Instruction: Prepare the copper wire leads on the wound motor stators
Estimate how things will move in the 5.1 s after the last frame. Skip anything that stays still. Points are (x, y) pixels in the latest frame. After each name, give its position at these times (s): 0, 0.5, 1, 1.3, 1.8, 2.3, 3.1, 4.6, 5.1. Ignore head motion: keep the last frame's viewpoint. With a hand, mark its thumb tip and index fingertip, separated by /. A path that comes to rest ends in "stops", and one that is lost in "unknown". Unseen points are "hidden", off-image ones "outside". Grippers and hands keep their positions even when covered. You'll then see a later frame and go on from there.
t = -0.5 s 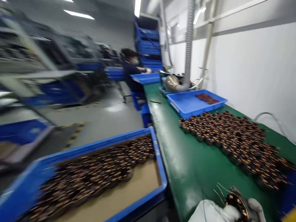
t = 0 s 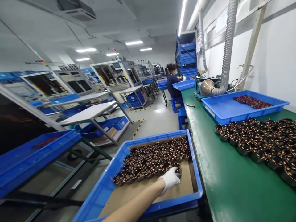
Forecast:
copper-wound motor stator: hidden hidden (284, 203) outside hidden hidden hidden outside outside
left hand: (183, 178)/(183, 165) (255, 194)/(258, 185) (284, 213)/(288, 203) outside unknown

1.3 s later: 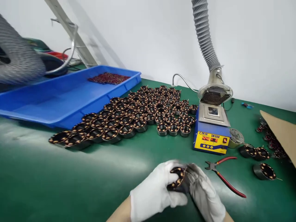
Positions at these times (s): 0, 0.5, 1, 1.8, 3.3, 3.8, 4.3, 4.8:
copper-wound motor stator: (179, 180) (198, 171) (194, 175) (197, 172) (190, 179) stops
left hand: (180, 194)/(179, 188) (196, 188)/(201, 159) (198, 183)/(203, 169) (189, 164)/(187, 151) (182, 152)/(182, 148) (190, 165)/(186, 163) (183, 153)/(181, 148) (192, 165)/(189, 158)
right hand: (202, 178)/(193, 166) (206, 169)/(193, 165) (200, 174)/(190, 168) (203, 166)/(188, 166) (183, 183)/(189, 179) stops

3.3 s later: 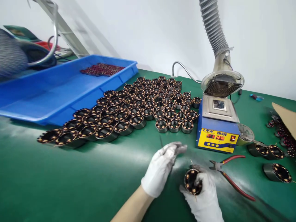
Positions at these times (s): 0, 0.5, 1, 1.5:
left hand: (184, 154)/(184, 147) (194, 167)/(189, 164) (185, 154)/(183, 147) (195, 168)/(192, 159)

